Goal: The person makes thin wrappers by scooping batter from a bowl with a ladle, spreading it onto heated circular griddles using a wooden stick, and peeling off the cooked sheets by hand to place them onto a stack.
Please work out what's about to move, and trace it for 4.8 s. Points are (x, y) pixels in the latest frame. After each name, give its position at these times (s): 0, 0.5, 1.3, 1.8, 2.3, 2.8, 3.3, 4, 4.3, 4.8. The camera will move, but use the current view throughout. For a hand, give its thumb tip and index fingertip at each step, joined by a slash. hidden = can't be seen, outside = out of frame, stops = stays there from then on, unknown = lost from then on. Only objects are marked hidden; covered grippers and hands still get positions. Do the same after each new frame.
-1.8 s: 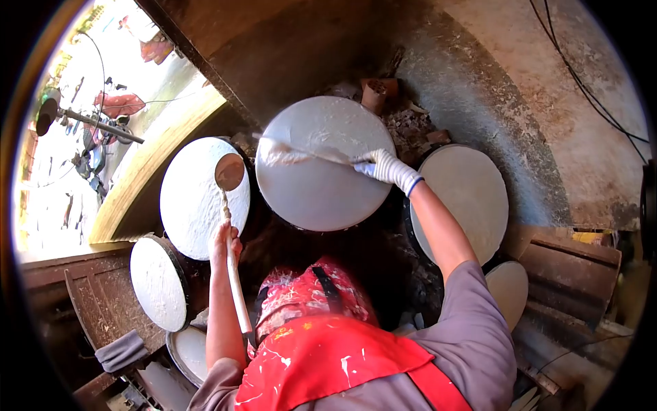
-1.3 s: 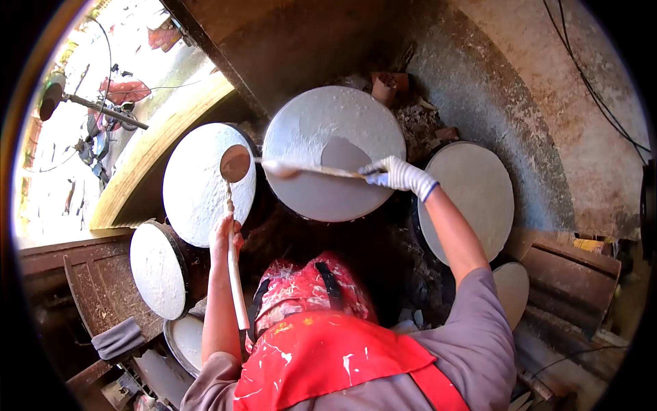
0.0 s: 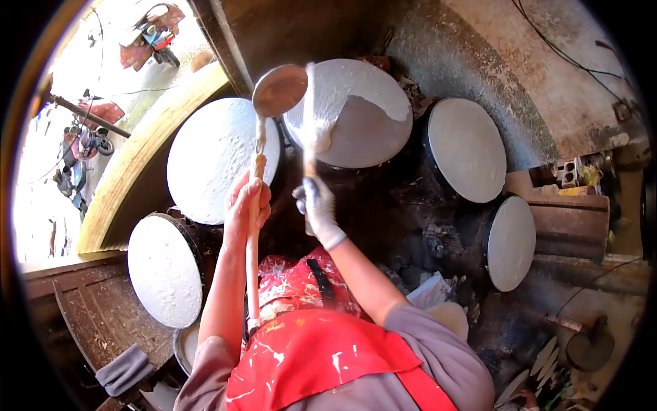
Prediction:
long-handled metal ladle: (257, 185) (255, 212) (310, 203) (334, 201) (341, 199) (322, 194) (313, 194) (303, 196) (316, 189) (313, 156)
wooden spreading stick: (310, 139) (340, 188) (402, 157) (392, 174) (397, 178) (400, 102) (415, 128) (414, 130) (388, 136) (398, 145)
left hand: (256, 181)/(265, 171) (253, 211)/(262, 201) (311, 200)/(313, 190) (333, 198)/(335, 188) (339, 197)/(344, 187) (320, 193)/(327, 182) (308, 193)/(317, 183) (298, 198)/(307, 185) (310, 186)/(319, 174) (319, 136)/(323, 138)
right hand: (309, 180)/(304, 180) (344, 218)/(332, 220) (423, 184)/(415, 200) (425, 196)/(418, 211) (428, 202)/(421, 218) (423, 139)/(426, 136) (412, 167)/(415, 156) (408, 169)/(410, 156) (402, 169)/(400, 156) (428, 175)/(420, 167)

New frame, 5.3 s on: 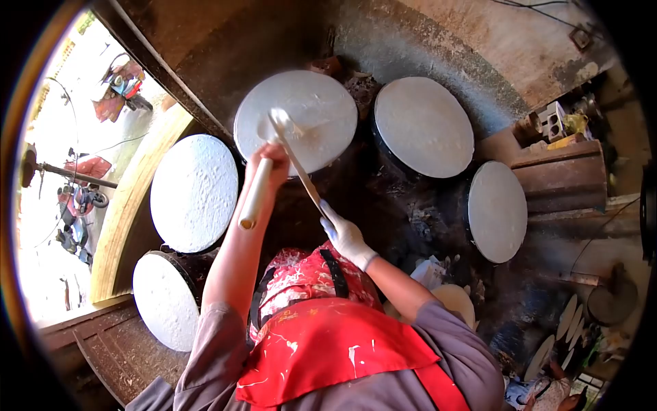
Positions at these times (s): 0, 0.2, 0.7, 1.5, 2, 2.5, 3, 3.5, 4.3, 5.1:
long-handled metal ladle: (263, 170) (230, 144) (217, 112) (342, 122) (361, 177) (416, 225) (327, 254) (259, 336) (229, 370) (275, 345)
wooden spreading stick: (298, 166) (344, 161) (347, 168) (428, 52) (521, 170) (442, 291) (437, 238) (260, 297) (229, 327) (248, 319)
thin round cooked wrapper: (424, 126) (424, 126) (424, 126) (426, 130) (496, 228) (443, 292) stops
left hand: (266, 140)/(272, 141) (226, 119)/(236, 113) (213, 88)/(223, 75) (332, 121)/(351, 111) (355, 166)/(379, 166) (415, 213)/(433, 218) (325, 260)/(340, 254) (255, 330)/(260, 331) (221, 370)/(216, 355) (266, 343)/(268, 336)
right hand: (330, 220)/(327, 202) (357, 212)/(357, 196) (366, 188)/(358, 178) (465, 87)/(465, 82) (563, 256)/(568, 245) (448, 334)/(453, 324) (412, 276)/(409, 278) (286, 296)/(282, 289) (282, 306)/(259, 305) (294, 298)/(277, 296)

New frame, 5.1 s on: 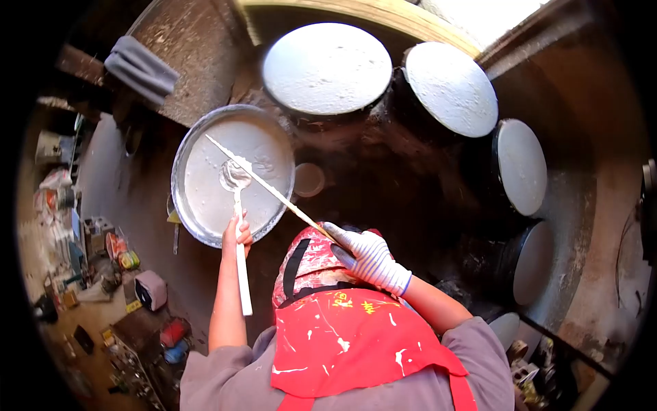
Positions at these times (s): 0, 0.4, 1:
long-handled metal ladle: (239, 228) (421, 231) (525, 324)
wooden spreading stick: (275, 192) (484, 244) (506, 353)
left hand: (238, 216)/(246, 213) (425, 235)/(425, 235) (533, 330)/(528, 329)
right hand: (339, 249)/(332, 225) (455, 310)/(469, 297) (470, 366)/(479, 368)

